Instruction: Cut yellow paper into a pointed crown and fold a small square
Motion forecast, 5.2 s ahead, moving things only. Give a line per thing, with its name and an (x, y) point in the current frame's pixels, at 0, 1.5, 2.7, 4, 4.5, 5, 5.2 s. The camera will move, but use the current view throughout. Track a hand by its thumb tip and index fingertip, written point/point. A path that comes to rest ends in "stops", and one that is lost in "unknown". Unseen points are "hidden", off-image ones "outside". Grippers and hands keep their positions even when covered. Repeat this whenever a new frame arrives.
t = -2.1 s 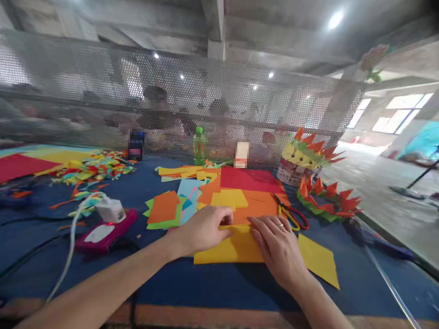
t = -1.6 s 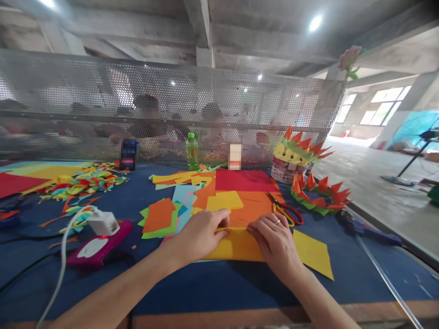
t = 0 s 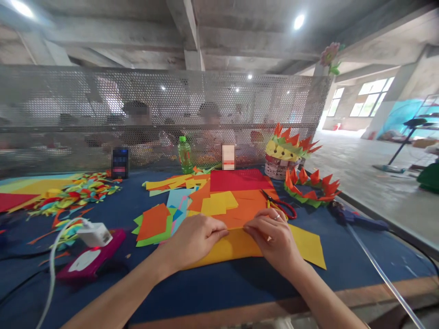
large creased yellow paper sheet: (232, 244) (231, 241) (227, 240) (236, 232) (233, 236) (233, 234) (234, 232)
left hand: (229, 231)/(220, 246) (222, 227)/(210, 243) (220, 228)/(219, 233) (211, 223)/(213, 220) (220, 225)/(219, 226) (218, 223)/(215, 225) (215, 221)/(212, 223)
right hand: (247, 227)/(246, 230) (258, 216)/(255, 222) (237, 222)/(235, 228) (248, 218)/(245, 223) (246, 222)/(242, 227) (248, 219)/(244, 223) (249, 217)/(245, 222)

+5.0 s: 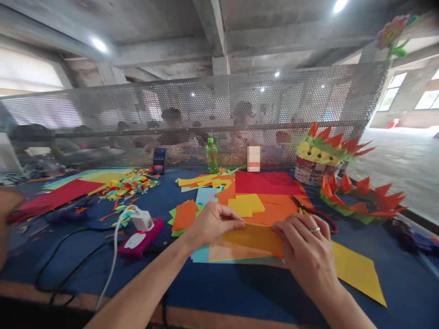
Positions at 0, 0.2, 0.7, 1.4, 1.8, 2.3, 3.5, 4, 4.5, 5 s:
large creased yellow paper sheet: (263, 239) (263, 237) (264, 232) (263, 232) (264, 229) (261, 235) (256, 243) (254, 224) (253, 228) (258, 225)
left hand: (246, 225)/(243, 226) (244, 223)/(240, 224) (239, 215)/(233, 217) (238, 219)/(227, 217) (233, 214)/(229, 213) (251, 232)/(251, 221) (257, 235)/(257, 239) (232, 212)/(234, 215) (234, 214)/(235, 218) (222, 204)/(222, 205)
right hand: (280, 225)/(275, 229) (282, 224)/(276, 228) (284, 222)/(279, 227) (284, 224)/(281, 227) (287, 223)/(283, 227) (279, 230)/(272, 231) (268, 231)/(262, 236) (297, 217)/(294, 222) (281, 227)/(280, 224) (294, 218)/(292, 223)

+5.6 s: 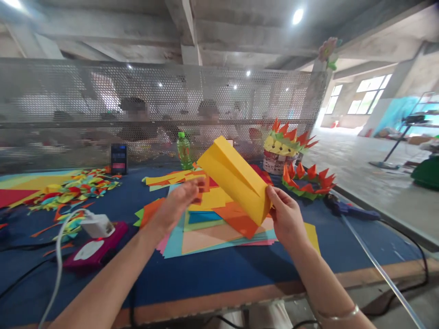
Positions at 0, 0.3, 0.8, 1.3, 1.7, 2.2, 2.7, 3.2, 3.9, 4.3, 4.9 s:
large creased yellow paper sheet: (235, 179) (215, 189) (198, 184) (210, 193) (232, 205) (232, 212) (235, 231) (218, 205) (210, 217) (215, 205) (226, 190)
left hand: (196, 186)/(204, 182) (217, 203)/(224, 196) (203, 193)/(210, 190) (202, 202)/(209, 191) (204, 193)/(210, 187) (202, 191)/(221, 196) (219, 218)/(224, 205) (202, 204)/(207, 195) (206, 198)/(212, 197) (195, 185)/(206, 182) (205, 195)/(204, 191)
right hand: (268, 188)/(264, 191) (247, 194)/(243, 199) (219, 196)/(225, 179) (241, 187)/(234, 187) (254, 183)/(248, 182) (248, 186)/(249, 184) (242, 197)/(237, 184) (251, 173)/(235, 184) (212, 219)/(214, 217) (236, 193)/(239, 194) (243, 185)/(247, 184)

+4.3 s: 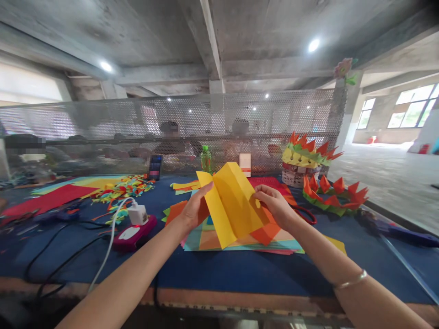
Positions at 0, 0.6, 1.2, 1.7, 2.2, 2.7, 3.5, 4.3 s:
large creased yellow paper sheet: (232, 205) (243, 194) (237, 194) (236, 190) (239, 191) (226, 207) (223, 228) (220, 234)
scissors with red and yellow handles: (302, 213) (302, 213) (302, 213) (302, 213) (302, 213) (297, 212) (291, 211) (284, 194)
left hand: (215, 184)/(225, 184) (223, 196)/(222, 194) (228, 199)/(228, 196) (203, 192)/(200, 184) (195, 190)/(188, 176) (218, 168)/(215, 155) (228, 182)/(226, 183) (220, 183)/(220, 182)
right hand: (252, 196)/(255, 197) (259, 189)/(263, 190) (255, 189)/(259, 191) unknown

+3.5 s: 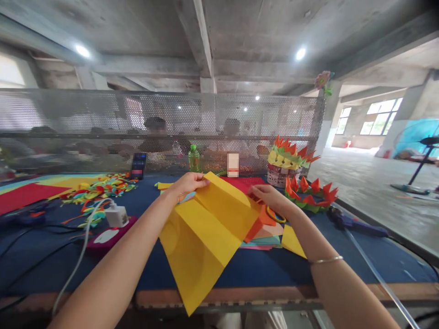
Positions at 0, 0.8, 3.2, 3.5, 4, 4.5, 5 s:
large creased yellow paper sheet: (208, 228) (204, 234) (199, 222) (200, 216) (199, 212) (199, 216) (199, 216)
scissors with red and yellow handles: (272, 210) (266, 194) hidden (257, 198) (256, 205) (250, 207) (247, 209)
left hand: (213, 183)/(212, 184) (206, 184)/(206, 182) (192, 177)/(192, 178) (192, 176)/(192, 175) (189, 176)/(190, 175) (194, 177)/(193, 178) (193, 176)/(192, 178)
right hand: (250, 189)/(252, 200) (268, 201)/(266, 191) unknown

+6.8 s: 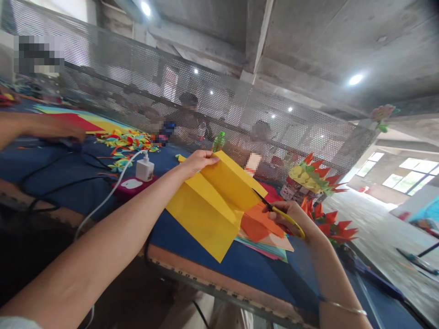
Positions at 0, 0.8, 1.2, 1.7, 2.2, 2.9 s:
right hand: (266, 214)/(265, 215) (260, 216)/(262, 214) (257, 216)/(262, 215) stops

